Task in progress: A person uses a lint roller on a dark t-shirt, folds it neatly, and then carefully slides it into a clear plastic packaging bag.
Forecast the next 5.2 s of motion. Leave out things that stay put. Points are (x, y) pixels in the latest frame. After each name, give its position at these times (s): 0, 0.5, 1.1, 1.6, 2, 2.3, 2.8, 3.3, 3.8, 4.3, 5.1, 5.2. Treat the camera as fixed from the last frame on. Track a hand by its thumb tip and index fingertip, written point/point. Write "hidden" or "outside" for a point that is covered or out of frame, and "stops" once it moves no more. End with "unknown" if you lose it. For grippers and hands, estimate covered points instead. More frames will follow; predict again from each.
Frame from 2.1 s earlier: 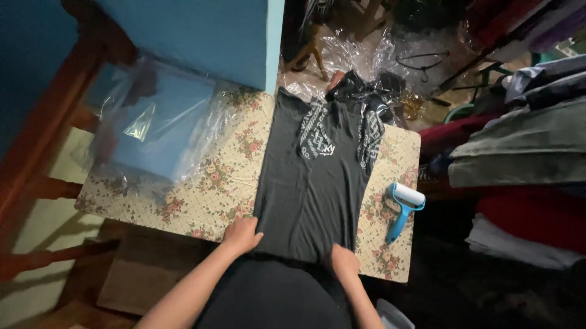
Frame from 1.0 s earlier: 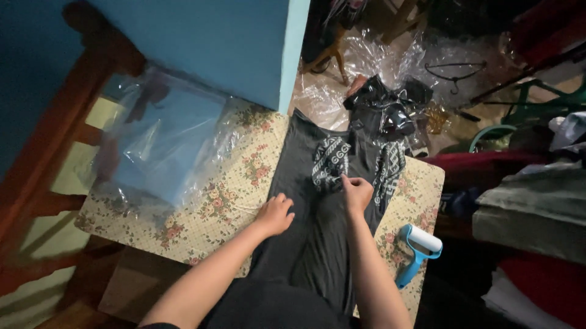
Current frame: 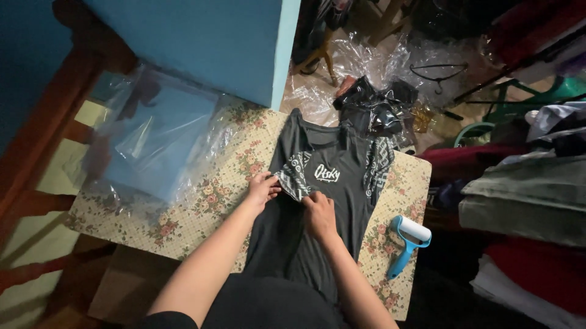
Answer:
blue lint roller: (409, 244) (409, 244) (409, 244) (409, 244) (409, 244) (409, 244) (409, 244) (409, 244) (409, 244) (409, 244) (412, 236) (395, 225)
left hand: (279, 176)/(271, 172) (283, 188)/(283, 182) (269, 199)/(272, 197) (273, 203)/(268, 205) (294, 159)/(285, 149) (306, 139)/(294, 127) (286, 117)/(285, 119) (290, 132)/(284, 127) (283, 158)/(284, 145) (280, 195)/(272, 190) (271, 201)/(268, 192) (286, 222)/(291, 200)
right hand: (306, 210)/(303, 204) (298, 165)/(308, 149) (288, 176)/(291, 154) (310, 204)/(316, 189) (314, 204)/(319, 189) (311, 208)/(308, 192) (317, 207)/(319, 197) (318, 210)/(319, 203) (317, 208)/(323, 198) (335, 217)/(344, 206) (395, 257)/(402, 256) (375, 250)/(388, 246)

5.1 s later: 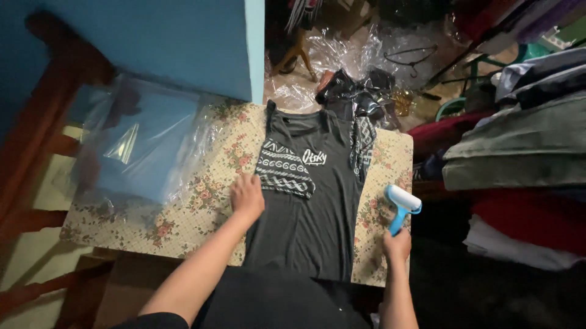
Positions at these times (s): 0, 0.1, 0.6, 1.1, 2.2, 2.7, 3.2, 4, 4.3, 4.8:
dark t-shirt with patterned sleeves: (307, 192) (307, 192) (307, 192) (307, 192) (307, 192) (299, 195) (291, 193) stops
blue lint roller: (401, 210) (383, 201) (280, 162) (285, 152) (403, 204) stops
left hand: (259, 191)/(255, 183) (277, 209)/(278, 187) (286, 225)/(286, 205) (287, 223)/(287, 204) (275, 233)/(272, 212) (333, 217)/(323, 218) (315, 191)/(314, 191) (288, 214)/(285, 212) (291, 217)/(287, 216) (305, 222)/(304, 220)
right hand: (387, 232)/(394, 230) (367, 227)/(378, 221) (282, 187)/(285, 172) (286, 183)/(292, 169) (355, 223)/(367, 223) (319, 237)/(324, 229) (316, 260)/(326, 239) (335, 173)/(345, 162) (346, 173)/(353, 161) (374, 148)/(374, 147)

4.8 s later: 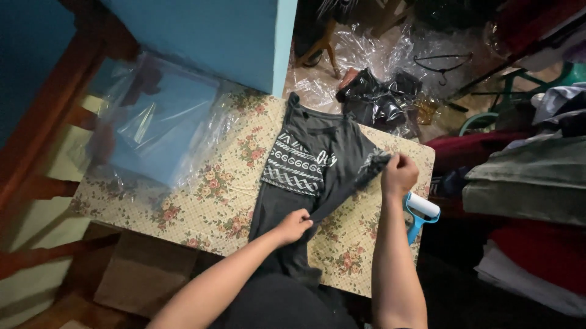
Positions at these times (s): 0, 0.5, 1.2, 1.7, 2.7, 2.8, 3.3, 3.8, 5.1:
left hand: (312, 222)/(311, 219) (286, 215)/(283, 221) (278, 228)/(272, 225) (273, 230)/(271, 224) (270, 241)/(266, 234) (274, 251)/(271, 249) (265, 267)/(259, 267) (249, 239)/(243, 251) (273, 190)/(267, 179)
right hand: (395, 156)/(395, 154) (290, 153)/(293, 125) (301, 285)/(303, 276) (264, 292)/(258, 275) (294, 258)/(303, 253) (290, 275)/(293, 269) (298, 274)/(306, 277) (305, 268)/(310, 266) (316, 188)/(327, 176)

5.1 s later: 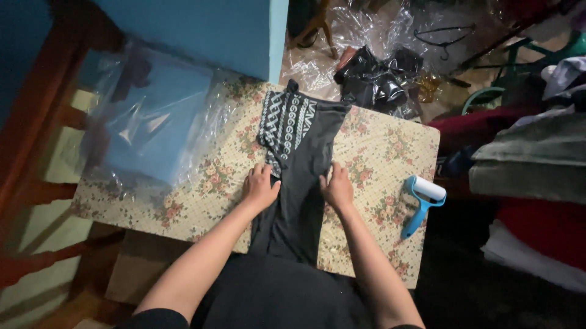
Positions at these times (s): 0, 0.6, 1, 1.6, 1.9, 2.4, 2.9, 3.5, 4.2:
blue lint roller: (424, 203) (424, 203) (424, 203) (424, 201) (326, 174) (340, 114) (302, 131) (282, 129) (380, 183)
left hand: (277, 183)/(271, 171) (269, 147)/(264, 150) (268, 139)/(259, 136) (305, 210)/(309, 182) (303, 220)/(300, 181) (301, 220)/(300, 181) (302, 220)/(300, 183) (297, 217)/(295, 187) (288, 219)/(289, 190)
right hand: (321, 178)/(332, 165) (310, 135)/(326, 112) (330, 139)/(341, 118) (405, 214)/(417, 217) (323, 199)/(333, 187) (334, 132)/(344, 128) (297, 151)/(309, 141) (290, 150)/(291, 135) (371, 203)/(381, 198)

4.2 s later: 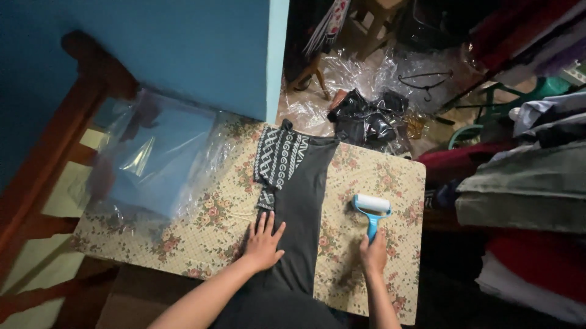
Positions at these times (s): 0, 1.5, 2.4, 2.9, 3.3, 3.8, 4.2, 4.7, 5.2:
blue lint roller: (373, 216) (374, 224) (374, 224) (374, 223) (362, 227) (313, 235) (332, 187) (303, 200) (298, 239)
left hand: (284, 252)/(285, 223) (294, 192)/(288, 166) (270, 268)/(263, 272) (277, 283)/(278, 266) (280, 284)/(278, 282) (291, 303)/(299, 291) (286, 300)/(297, 265) (279, 299)/(279, 267) (271, 280)/(268, 271)
right hand: (365, 236)/(375, 230) (294, 196)/(307, 173) (300, 287)/(296, 273) (359, 244)/(383, 234) (351, 253)/(362, 244) (310, 262)/(318, 247) (325, 207)/(335, 195) (301, 221)/(309, 212) (297, 272)/(306, 256)

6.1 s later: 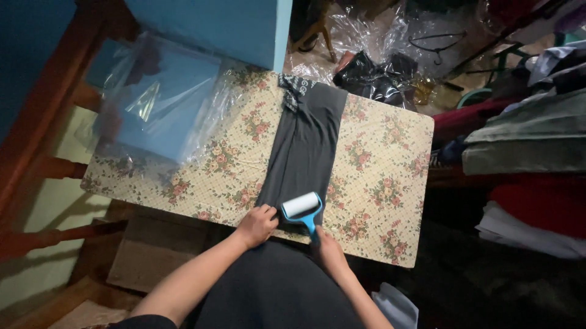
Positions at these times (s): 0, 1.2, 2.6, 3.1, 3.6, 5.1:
blue lint roller: (306, 217) (377, 178) stops
left hand: (273, 225)/(271, 225) (279, 213)/(272, 207) (260, 249)/(258, 246) (262, 137)/(262, 143) (285, 110)/(272, 113) (291, 145)/(293, 147)
right hand: (313, 245)/(316, 226) (365, 197)/(383, 187) (304, 264)/(307, 248) (316, 231)/(318, 225) (318, 222)/(318, 227) (324, 136)/(327, 129)

